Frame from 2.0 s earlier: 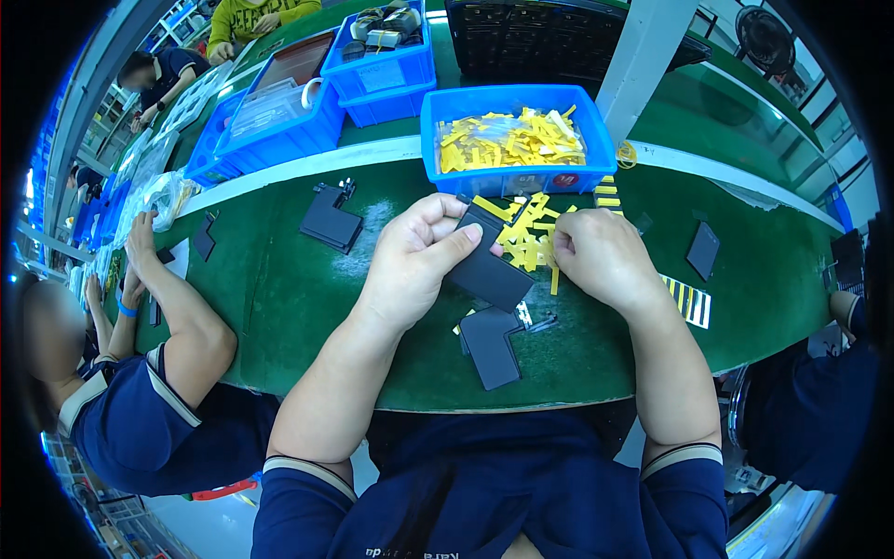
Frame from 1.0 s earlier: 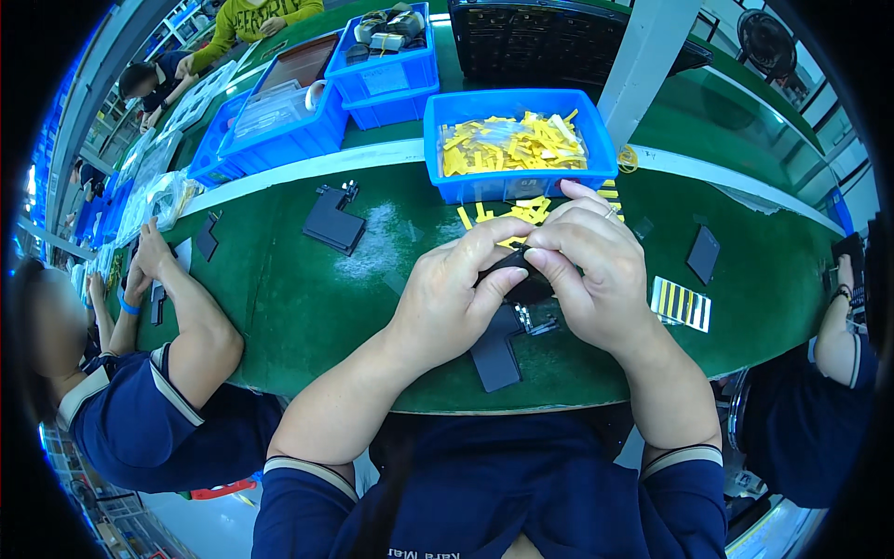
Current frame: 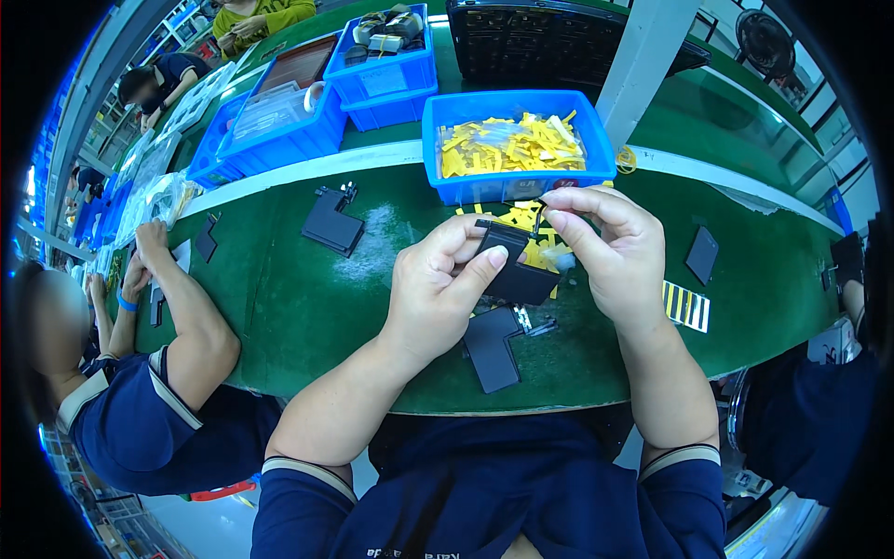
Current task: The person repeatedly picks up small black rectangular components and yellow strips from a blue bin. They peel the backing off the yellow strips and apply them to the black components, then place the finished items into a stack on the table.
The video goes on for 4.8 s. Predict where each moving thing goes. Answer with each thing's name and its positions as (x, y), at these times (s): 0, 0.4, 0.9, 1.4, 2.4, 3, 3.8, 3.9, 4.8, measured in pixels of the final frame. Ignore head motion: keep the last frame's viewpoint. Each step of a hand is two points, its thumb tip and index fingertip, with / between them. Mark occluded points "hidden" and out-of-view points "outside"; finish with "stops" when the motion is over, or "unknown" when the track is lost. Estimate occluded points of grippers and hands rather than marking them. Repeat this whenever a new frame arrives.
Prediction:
black L-shaped component: (514, 270) (515, 274) (513, 274) (515, 278) (503, 299) (331, 223) stops
yellow and black striped adhesive sheet: (607, 200) (607, 200) (607, 200) (607, 200) (607, 200) (617, 184) (625, 171) (628, 159) (541, 220)
left hand: (494, 252)/(502, 233) (502, 255)/(505, 233) (498, 247)/(507, 230) (500, 249)/(510, 232) (503, 260)/(513, 216) (317, 182)/(288, 165) (445, 224)/(447, 197) (453, 229)/(456, 200) (493, 237)/(493, 223)
right hand: (554, 214)/(550, 200) (562, 225)/(551, 216) (552, 215)/(546, 203) (552, 220)/(548, 206) (521, 252)/(513, 238) (559, 223)/(549, 197) (623, 193)/(637, 199) (626, 181)/(635, 182) (534, 224)/(527, 202)

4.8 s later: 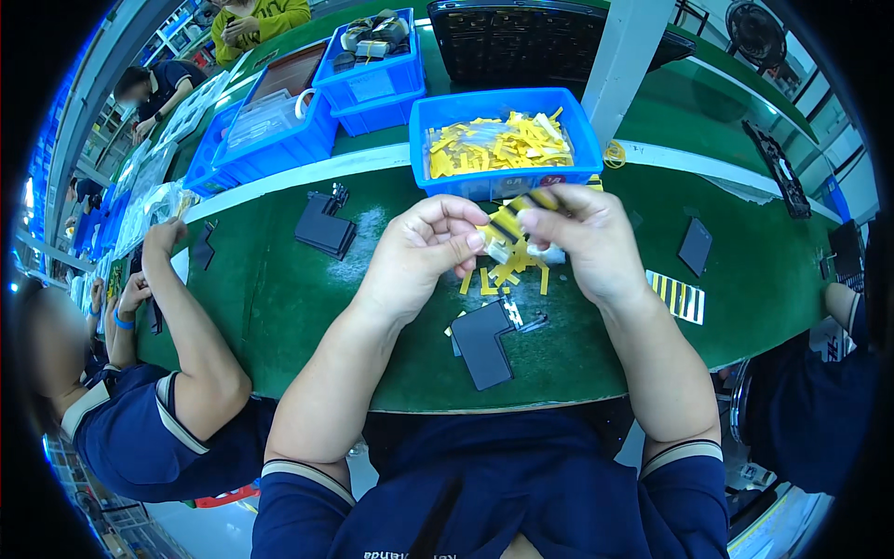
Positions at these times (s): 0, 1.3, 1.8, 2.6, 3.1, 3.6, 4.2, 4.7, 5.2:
black L-shaped component: (482, 342) (504, 281) (501, 281) (507, 288) (488, 273) (495, 280) (486, 257) (497, 268) (513, 276)
yellow and black striped adhesive sheet: (520, 214) (540, 217) (535, 219) (539, 251) (515, 265) (570, 193) (490, 185) (513, 205) (519, 215)
left hand: (481, 234)/(482, 221) (495, 257)/(499, 241) (497, 259)/(498, 242) (502, 269)/(498, 251) (488, 254)/(490, 243) (493, 260)/(493, 247) (487, 247)/(476, 229) (502, 269)/(493, 251) (504, 266)/(489, 248)
right hand: (521, 220)/(514, 199) (532, 233)/(530, 214) (529, 235)/(525, 216) (506, 253)/(515, 227) (525, 242)/(518, 218) (560, 200)/(562, 188) (512, 248)/(508, 222) (516, 259)/(521, 246) (531, 237)/(538, 201)

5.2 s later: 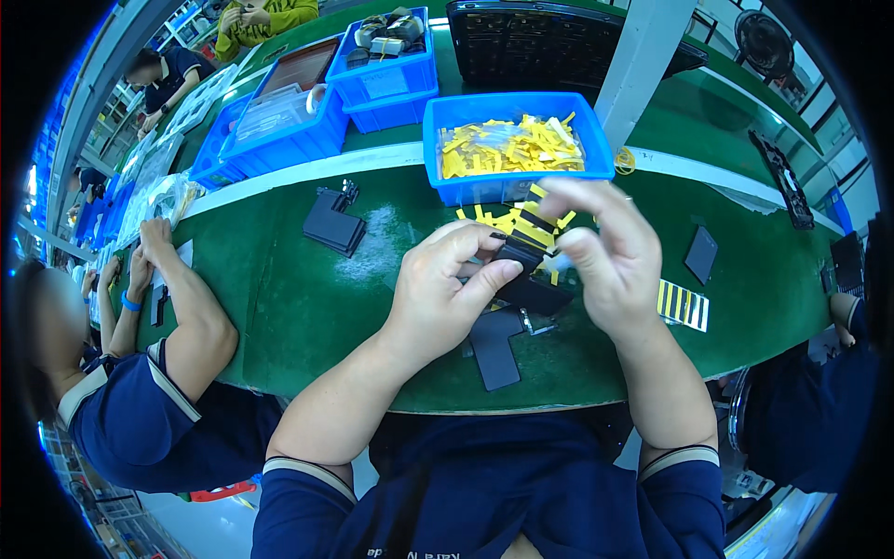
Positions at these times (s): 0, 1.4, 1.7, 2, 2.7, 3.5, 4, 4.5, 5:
black L-shaped component: (525, 278) (520, 271) (521, 278) (508, 287) (351, 207) (330, 218) stops
black L-shaped component: (494, 347) (494, 347) (494, 347) (494, 347) (494, 347) (494, 347) (508, 351) (511, 293) (514, 286)
yellow and black striped adhesive sheet: (536, 218) (527, 203) (541, 202) (563, 204) (547, 212) (557, 205) (543, 218) (555, 226) (558, 229)
left hand: (515, 268)/(500, 250) (501, 252)/(496, 241) (503, 254)/(502, 241) (502, 256)/(507, 247) (333, 174)/(327, 167) (481, 246)/(480, 229) (511, 388)/(500, 312) (509, 270)/(509, 266) (504, 260)/(507, 249)
right hand: (545, 240)/(552, 205) (557, 218)/(556, 202) (536, 233)/(556, 151) (538, 253)/(527, 244) (536, 233)/(559, 147) (534, 217)/(556, 166) (534, 231)/(538, 209) (542, 229)/(545, 210) (546, 239)/(536, 223)

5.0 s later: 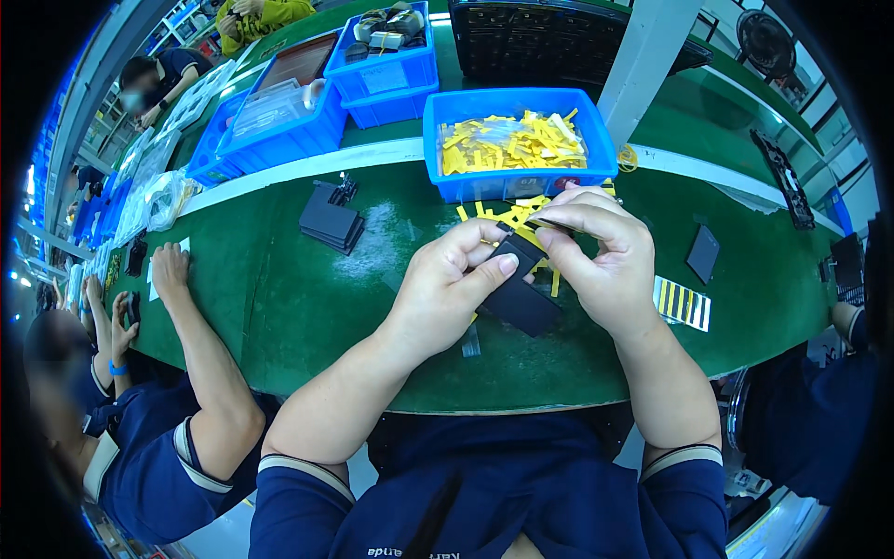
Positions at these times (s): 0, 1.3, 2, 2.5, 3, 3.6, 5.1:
black L-shaped component: (518, 286) (501, 283) (510, 264) (514, 268) (523, 274) (522, 266) (514, 288)
yellow and black striped adhesive sheet: (562, 228) (546, 257) (521, 200) (529, 211) (537, 215) (527, 208) (561, 198)
left hand: (506, 259)/(509, 247) (496, 252)/(502, 239) (498, 243)/(492, 229) (512, 262)/(504, 240) (511, 258)/(500, 242) (503, 251)/(493, 233) (490, 246)/(494, 237)
right hand: (549, 237)/(539, 221) (548, 247)/(547, 233) (572, 216)/(577, 176) (530, 251)/(539, 238) (541, 235)/(563, 187) (560, 213)/(551, 204) (551, 232)/(536, 227)

